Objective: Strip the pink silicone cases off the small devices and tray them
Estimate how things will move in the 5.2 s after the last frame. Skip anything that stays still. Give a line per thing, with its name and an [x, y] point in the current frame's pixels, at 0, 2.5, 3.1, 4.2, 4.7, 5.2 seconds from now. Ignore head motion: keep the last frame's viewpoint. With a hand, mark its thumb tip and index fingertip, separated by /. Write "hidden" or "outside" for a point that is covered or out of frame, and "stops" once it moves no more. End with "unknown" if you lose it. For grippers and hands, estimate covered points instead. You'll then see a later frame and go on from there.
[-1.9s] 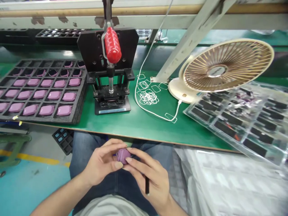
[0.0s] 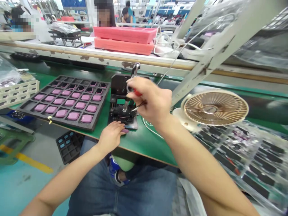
small device in pink case: [125, 131] [120, 114] hidden hidden hidden hidden
black tweezers: [139, 106] [147, 6] [184, 122] hidden [133, 168] [131, 169]
red-handled press lever: [136, 91] [141, 42] [136, 89] stops
pink back cover: [125, 131] [120, 114] hidden hidden hidden hidden
left hand: [124, 131]/[129, 129] [115, 134]/[121, 127] [106, 88]/[104, 84] unknown
right hand: [129, 85]/[127, 77] outside/[139, 27] [160, 104]/[157, 106] unknown

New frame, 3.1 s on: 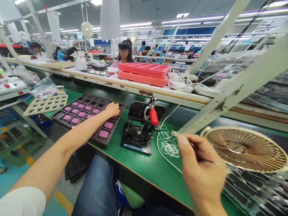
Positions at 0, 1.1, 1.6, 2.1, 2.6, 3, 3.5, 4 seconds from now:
black tweezers: [203, 157] hidden [148, 198] [145, 200] [148, 197] [151, 203] [148, 199] [151, 206]

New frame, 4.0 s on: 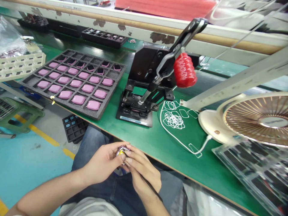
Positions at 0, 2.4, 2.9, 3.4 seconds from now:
small device in pink case: [122, 152] [133, 170] [133, 160] [137, 156]
black tweezers: [148, 183] outside outside outside
left hand: [130, 154]/[134, 144] [134, 162]/[136, 158] [129, 152]/[134, 152] [133, 153]/[136, 147]
right hand: [127, 161]/[125, 160] [287, 169]/outside unknown

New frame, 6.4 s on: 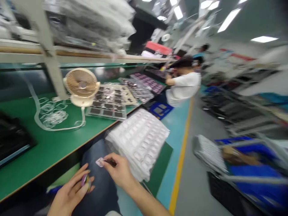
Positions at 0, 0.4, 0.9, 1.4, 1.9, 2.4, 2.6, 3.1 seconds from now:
small device in pink case: [85, 180] [41, 203] [35, 200] [32, 205] [33, 199] [32, 206] [33, 200] outside
black tweezers: [109, 161] [74, 169] [71, 190] [59, 208] outside [49, 215] [54, 177] hidden
pink back cover: [100, 162] [59, 182] [45, 194] [35, 201] [34, 197] [32, 205] [33, 199] outside
left hand: [85, 185]/[87, 175] [39, 209]/[50, 184] [34, 214]/[36, 187] outside/[32, 192] [29, 205]/[33, 185] [23, 210]/[25, 200] [38, 204]/[24, 185] outside
right hand: [103, 161]/[104, 161] [62, 177]/[66, 185] [51, 199]/[46, 195] [46, 205]/[33, 205] [48, 201]/[34, 197] [37, 209]/[46, 211] [32, 194]/[49, 196] outside

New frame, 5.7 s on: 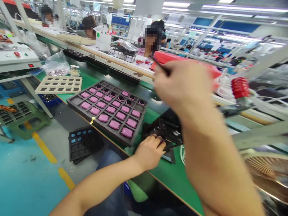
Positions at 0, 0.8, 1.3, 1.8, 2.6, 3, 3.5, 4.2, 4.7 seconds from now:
small device in pink case: hidden hidden [132, 98] [161, 180] [176, 190] [171, 181] [164, 186] [173, 205] [197, 206]
black tweezers: [161, 66] [237, 184] [228, 209] outside outside outside [274, 213] outside outside
red-handled press lever: [240, 88] [227, 138] [236, 141] stops
left hand: [163, 153]/[166, 143] [136, 102]/[134, 99] [137, 97]/[136, 96] [170, 179]/[164, 170] [183, 189]/[182, 181] [169, 174]/[171, 169] [165, 179]/[163, 174] [177, 199]/[169, 189] [197, 200]/[191, 191]
right hand: [153, 68]/[158, 72] [222, 157]/[240, 145] [238, 196]/[214, 196] [175, 195]/[186, 197] [178, 198]/[187, 199] [207, 199]/[206, 193] [271, 200]/[240, 186] outside outside

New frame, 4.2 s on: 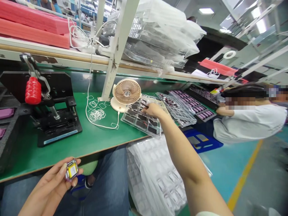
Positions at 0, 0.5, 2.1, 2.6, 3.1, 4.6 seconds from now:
small device in pink case: [72, 170] [80, 155] [83, 169] [96, 175] [106, 180] [80, 182]
black tweezers: [146, 106] [118, 137] [96, 171] [179, 144] [183, 139] [101, 197]
pink back cover: hidden hidden hidden hidden [179, 140] [84, 181]
left hand: [68, 164]/[72, 157] [76, 152]/[78, 147] [81, 173]/[79, 159] unknown
right hand: [141, 110]/[145, 110] [112, 136]/[110, 130] [83, 184]/[85, 165] [173, 144]/[176, 144] [178, 138]/[180, 139] [89, 190]/[85, 185]

